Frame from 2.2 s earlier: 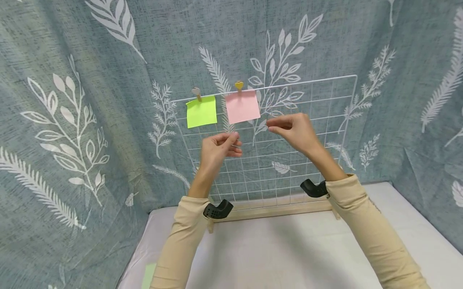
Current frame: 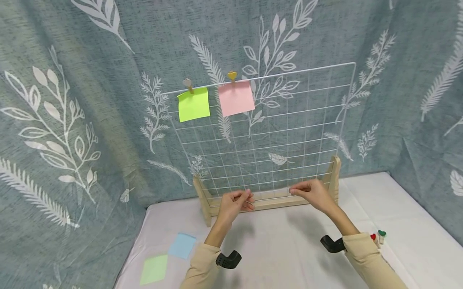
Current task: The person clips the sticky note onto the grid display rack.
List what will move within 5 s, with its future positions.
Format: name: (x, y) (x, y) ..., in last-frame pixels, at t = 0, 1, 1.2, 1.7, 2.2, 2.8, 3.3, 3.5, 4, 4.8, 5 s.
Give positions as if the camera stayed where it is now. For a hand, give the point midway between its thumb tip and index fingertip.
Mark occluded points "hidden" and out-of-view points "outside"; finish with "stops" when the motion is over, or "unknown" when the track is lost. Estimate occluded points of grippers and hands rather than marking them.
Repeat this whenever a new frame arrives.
pale green sticky note: (154, 269) (154, 269) (154, 269) (154, 269) (154, 269) (154, 269) (156, 265) (156, 265) (162, 256) (165, 250) (166, 248)
green heart wooden clip: (381, 236) (381, 236) (381, 236) (381, 236) (381, 236) (381, 236) (379, 235) (379, 236) (378, 231) (377, 223) (376, 223)
left hand: (243, 191) (217, 212) (207, 215) (177, 228) (153, 240) (138, 253) (140, 256) (141, 257) (146, 255) (147, 247) (149, 245)
right hand: (279, 189) (303, 201) (311, 203) (335, 209) (360, 215) (368, 226) (364, 228) (366, 230) (362, 226) (362, 221) (361, 220)

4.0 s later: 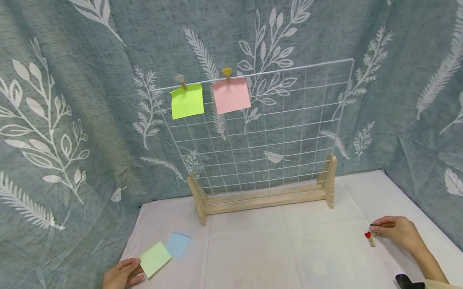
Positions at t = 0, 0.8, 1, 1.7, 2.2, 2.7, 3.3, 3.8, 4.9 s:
pale green sticky note: (155, 259) (157, 253) (158, 251) (184, 237) (213, 229) (241, 217) (255, 195) (267, 185) (271, 162)
green heart wooden clip: (373, 230) (372, 221) (371, 222) (363, 214) (344, 208) (321, 198) (305, 178) (300, 168) (299, 150)
left hand: (139, 256) (140, 248) (143, 246) (165, 230) (195, 219) (220, 207) (234, 186) (244, 175) (244, 150)
right hand: (357, 224) (356, 219) (355, 217) (348, 211) (329, 205) (307, 194) (292, 174) (287, 164) (283, 144)

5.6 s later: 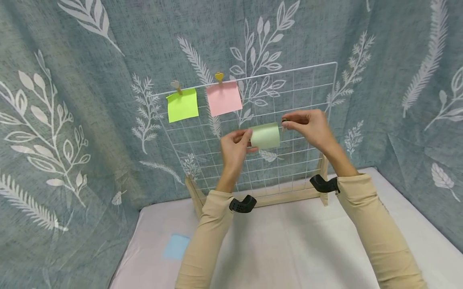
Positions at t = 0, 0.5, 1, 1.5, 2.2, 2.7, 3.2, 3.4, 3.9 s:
pale green sticky note: (265, 136) (270, 124) (270, 104) (264, 97) (265, 98) (265, 94) stops
green heart wooden clip: (284, 124) (285, 110) (288, 89) (286, 74) (265, 64) (264, 69) stops
left hand: (242, 131) (246, 118) (244, 100) (238, 91) (240, 89) (239, 87) (239, 83) (240, 83) (243, 93)
right hand: (272, 122) (274, 109) (275, 90) (271, 74) (251, 64) (251, 68) (249, 72) (249, 72) (263, 77)

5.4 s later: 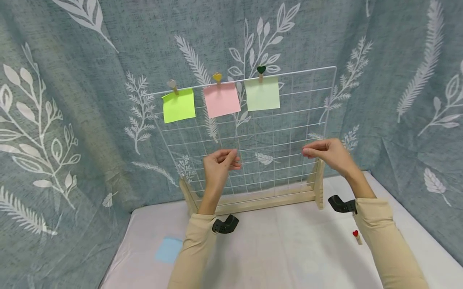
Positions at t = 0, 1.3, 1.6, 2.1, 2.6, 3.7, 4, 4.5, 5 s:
light blue sticky note: (169, 250) (169, 250) (169, 250) (169, 250) (169, 250) (172, 248) (176, 243) (183, 236) (190, 236)
red heart wooden clip: (357, 237) (357, 237) (357, 237) (357, 237) (354, 223) (356, 233) (352, 229) stops
left hand: (228, 150) (207, 216) (196, 222) (154, 229) (150, 231) (161, 236) (158, 237) (164, 233) (173, 230)
right hand: (291, 150) (317, 204) (328, 211) (342, 222) (342, 223) (343, 234) (341, 230) stops

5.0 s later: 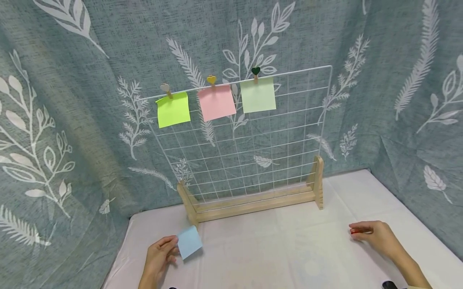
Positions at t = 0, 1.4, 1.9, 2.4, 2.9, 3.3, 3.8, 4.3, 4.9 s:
light blue sticky note: (189, 242) (236, 202) (252, 193) (274, 171) (288, 148) (299, 129) (301, 112) (301, 103) (303, 97)
red heart wooden clip: (353, 233) (329, 189) (320, 169) (314, 147) (318, 125) (322, 109) (324, 85) (310, 64) (303, 65)
left hand: (172, 234) (214, 193) (229, 181) (248, 159) (261, 138) (270, 118) (273, 101) (273, 92) (274, 85)
right hand: (338, 230) (317, 187) (309, 165) (303, 147) (306, 125) (310, 110) (311, 87) (298, 64) (290, 63)

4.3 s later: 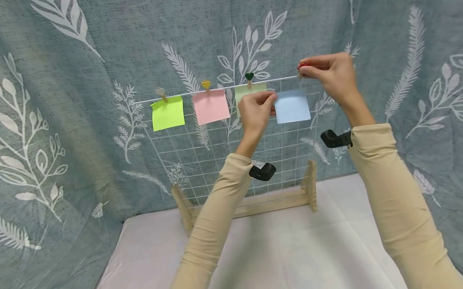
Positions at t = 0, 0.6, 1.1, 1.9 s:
left hand: (266, 95) (267, 89) (268, 85) unknown
right hand: (289, 69) (282, 68) (279, 69) unknown

